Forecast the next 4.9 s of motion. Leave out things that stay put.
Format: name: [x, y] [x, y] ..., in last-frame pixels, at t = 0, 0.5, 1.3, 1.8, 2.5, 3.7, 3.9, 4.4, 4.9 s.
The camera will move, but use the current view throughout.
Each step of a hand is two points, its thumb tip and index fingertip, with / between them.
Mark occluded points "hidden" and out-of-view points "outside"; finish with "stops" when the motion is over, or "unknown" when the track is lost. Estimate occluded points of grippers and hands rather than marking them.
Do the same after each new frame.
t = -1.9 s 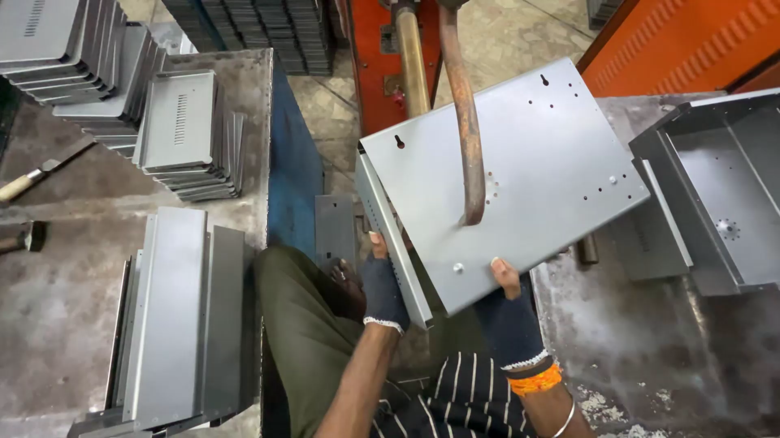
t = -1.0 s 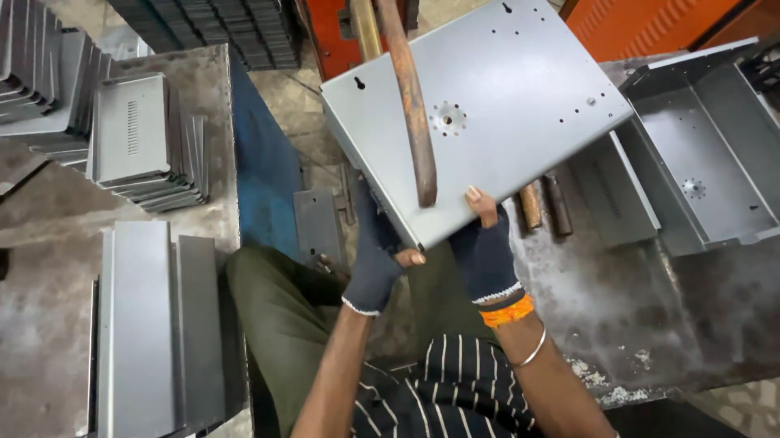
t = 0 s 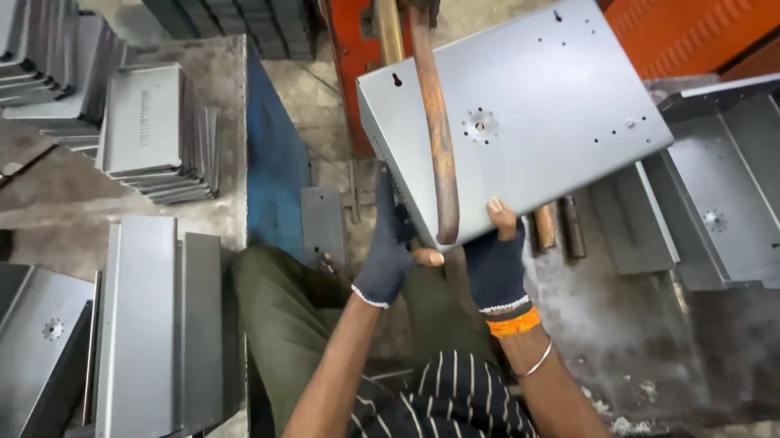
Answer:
grey sheet-metal enclosure body: [512, 119] [489, 156] [510, 142] [515, 144] [522, 113] [447, 109] [423, 115] [435, 112] [473, 215]
grey vented end panel: [392, 170] [418, 251] [482, 260] hidden hidden [431, 232] [423, 232] [403, 232] [400, 243]
left hand: [443, 260]/[387, 169] [356, 209]/[332, 174] [394, 230]/[412, 203] [392, 238]/[409, 221] [451, 241]/[431, 197] [354, 220]/[339, 203] [331, 216]/[324, 207] [331, 208]/[322, 192] [402, 199]/[360, 179]
right hand: [501, 203]/[479, 182] [534, 231]/[523, 208] [586, 204]/[564, 197] [590, 214]/[564, 209] [606, 160]/[574, 148] [514, 187]/[490, 166] [507, 176]/[480, 153] [528, 192]/[500, 174] [526, 196]/[554, 172]

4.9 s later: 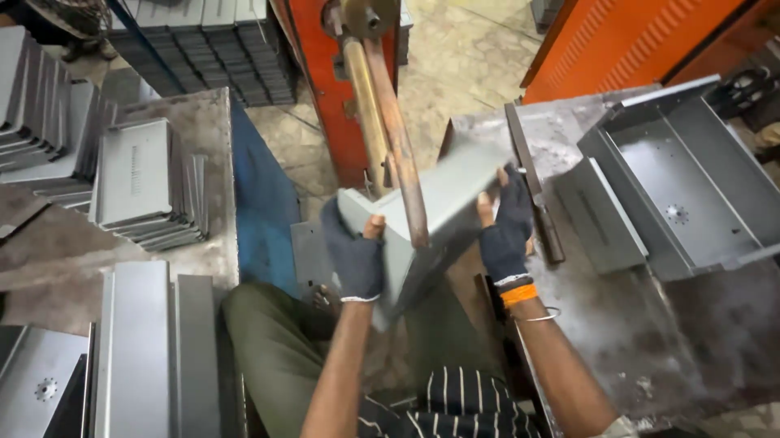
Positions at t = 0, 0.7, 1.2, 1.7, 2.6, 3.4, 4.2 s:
grey sheet-metal enclosure body: [439, 219] [496, 178] [505, 176] [497, 160] [490, 264] [293, 215] [291, 203]
grey vented end panel: [375, 253] [392, 239] [394, 245] [383, 218] [376, 308] [205, 130] [199, 117]
left hand: [371, 211]/[331, 198] [401, 244]/[372, 187] [406, 253]/[380, 196] [396, 219]/[368, 169] [280, 273]/[322, 245] [373, 184]/[352, 197] [375, 189]/[362, 191]
right hand: [484, 196]/[507, 171] [431, 169]/[462, 186] [431, 176]/[463, 193] [426, 153]/[452, 164] [431, 234]/[468, 245] [415, 257]/[419, 193] [417, 240]/[426, 191]

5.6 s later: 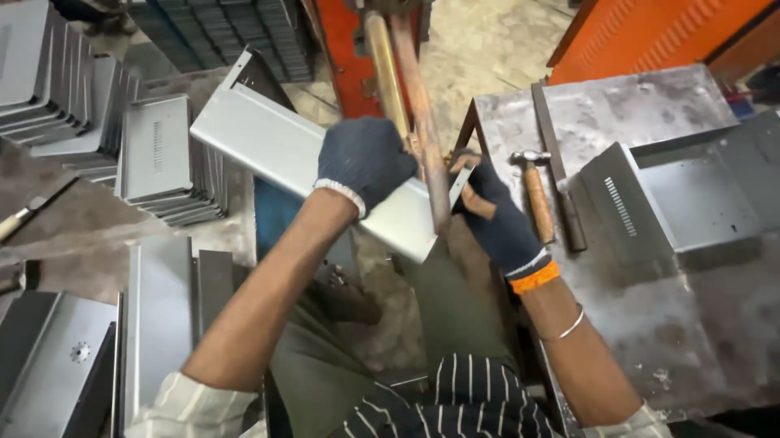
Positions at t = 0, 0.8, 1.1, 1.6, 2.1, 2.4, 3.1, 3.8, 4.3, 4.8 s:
grey sheet-metal enclosure body: [323, 164] [345, 293] [343, 297] [349, 297] [405, 321] [483, 321] [709, 199] [743, 179] [760, 187] [656, 204]
grey vented end panel: [234, 75] [264, 336] [265, 362] [273, 376] [339, 406] [376, 356] [657, 167] outside outside outside
wooden-handled ball-peen hammer: [536, 195] [549, 202] [552, 324] [535, 358] [542, 213] [536, 215] stops
left hand: [408, 159]/[389, 158] [406, 240]/[392, 260] [397, 235]/[383, 257] [399, 232]/[387, 252] [454, 277]/[435, 294] [536, 267]/[527, 310] [704, 249]/[673, 198] [633, 233]/[617, 213] [602, 221]/[593, 206] [436, 258]/[428, 237]
right hand: [460, 188]/[456, 170] [546, 203]/[562, 192] [558, 309]/[539, 316] [523, 347]/[518, 347] [533, 212]/[538, 199] [585, 202]/[570, 235] outside [645, 171]/[664, 179] [654, 191]/[673, 192] [462, 273]/[467, 255]

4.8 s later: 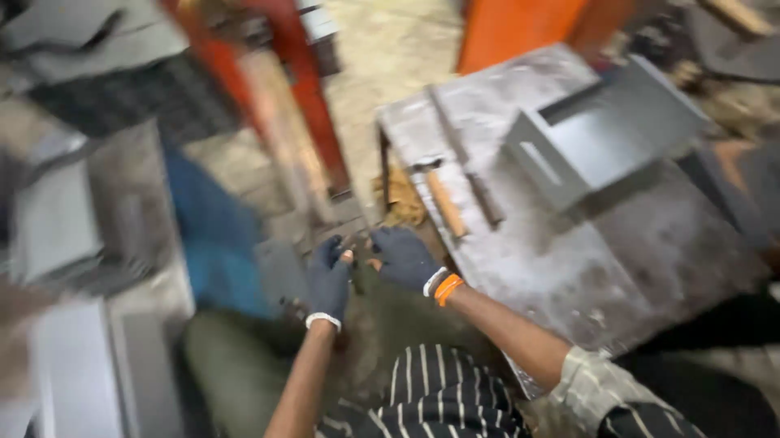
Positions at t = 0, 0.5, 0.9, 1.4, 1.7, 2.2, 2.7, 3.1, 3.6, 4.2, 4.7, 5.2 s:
grey sheet-metal enclosure body: [76, 371] outside outside outside [70, 217] [83, 217] [12, 244] [397, 89] [415, 113] [336, 175] [337, 174] [348, 181]
grey vented end panel: [55, 219] [55, 219] [55, 219] [55, 219] [27, 223] [31, 262] [145, 349] [216, 295] [301, 295] [274, 289] [308, 283] [304, 263]
left hand: [347, 255]/[336, 239] [123, 386]/outside [70, 408]/outside outside [61, 217]/[40, 221] [37, 304]/[48, 293] [154, 345]/[178, 320] [217, 293]/[248, 271] [312, 291]/[325, 293] [295, 297]/[311, 286] [287, 280]/[322, 279] [274, 260]/[305, 244]
right hand: [372, 262]/[373, 244] [176, 337]/[172, 315] [110, 376]/[51, 324] [178, 304]/[170, 222] [220, 274]/[241, 216] [213, 269]/[242, 217] [138, 266]/[199, 184] [375, 172]/[407, 109] [443, 175]/[428, 146] [391, 228]/[377, 212] [388, 246]/[379, 229] [396, 277]/[387, 254]

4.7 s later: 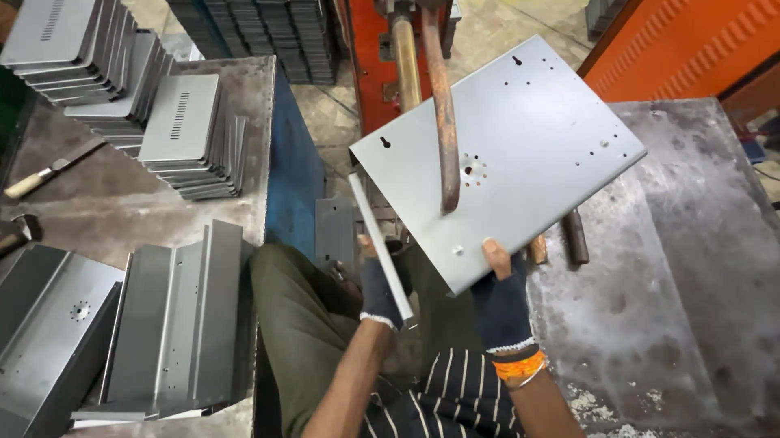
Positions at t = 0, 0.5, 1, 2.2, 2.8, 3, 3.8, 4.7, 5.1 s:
grey sheet-metal enclosure body: [497, 161] [492, 169] [490, 155] [505, 121] [471, 162] [469, 161] [507, 128] [504, 137] [507, 120]
grey vented end panel: [380, 249] [391, 231] [390, 210] [398, 164] [437, 265] [452, 264] [493, 241] [488, 249] [507, 231]
left hand: [363, 240]/[395, 251] [369, 218]/[397, 213] [448, 289]/[389, 215] [442, 248]/[397, 167] [356, 222]/[358, 190] [366, 233]/[378, 199] [410, 210]/[424, 192] [396, 211]/[415, 195] [443, 217]/[425, 173]
right hand: [493, 247]/[484, 226] [476, 278]/[480, 254] [483, 253]/[476, 234] [493, 207]/[481, 196] [534, 233]/[513, 223] [536, 229]/[532, 220] [585, 202]/[559, 200] [578, 212]/[549, 198] [587, 177]/[556, 159]

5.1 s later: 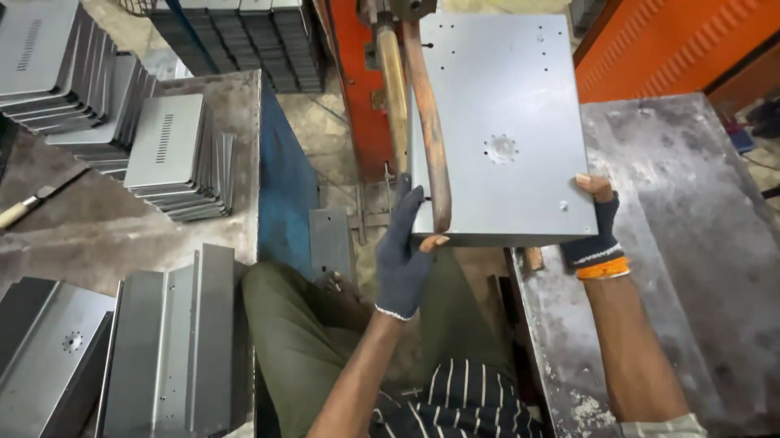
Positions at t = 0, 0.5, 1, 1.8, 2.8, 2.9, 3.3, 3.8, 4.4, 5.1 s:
grey sheet-metal enclosure body: [500, 128] [502, 134] [466, 133] [404, 133] [433, 186] [423, 200] [483, 211] [541, 186] [543, 184] [526, 173]
grey vented end panel: [506, 240] [513, 246] [459, 245] [391, 242] [391, 242] [379, 230] [397, 231] [421, 232] [421, 233] [411, 217]
left hand: [440, 233]/[419, 189] [440, 248]/[415, 203] [392, 244]/[372, 206] [319, 231]/[316, 218] [405, 210]/[354, 193] [409, 195]/[363, 172] [413, 210]/[390, 163] [432, 236]/[411, 175] [430, 239]/[413, 182] [422, 221]/[407, 165]
right hand: [585, 180]/[552, 162] [588, 175]/[555, 163] [548, 179]/[525, 172] [475, 186]/[455, 179] [507, 197]/[528, 169] [481, 178]/[487, 150] [451, 158]/[472, 179] [480, 158]/[508, 177] [489, 181]/[503, 180] [468, 147]/[492, 165]

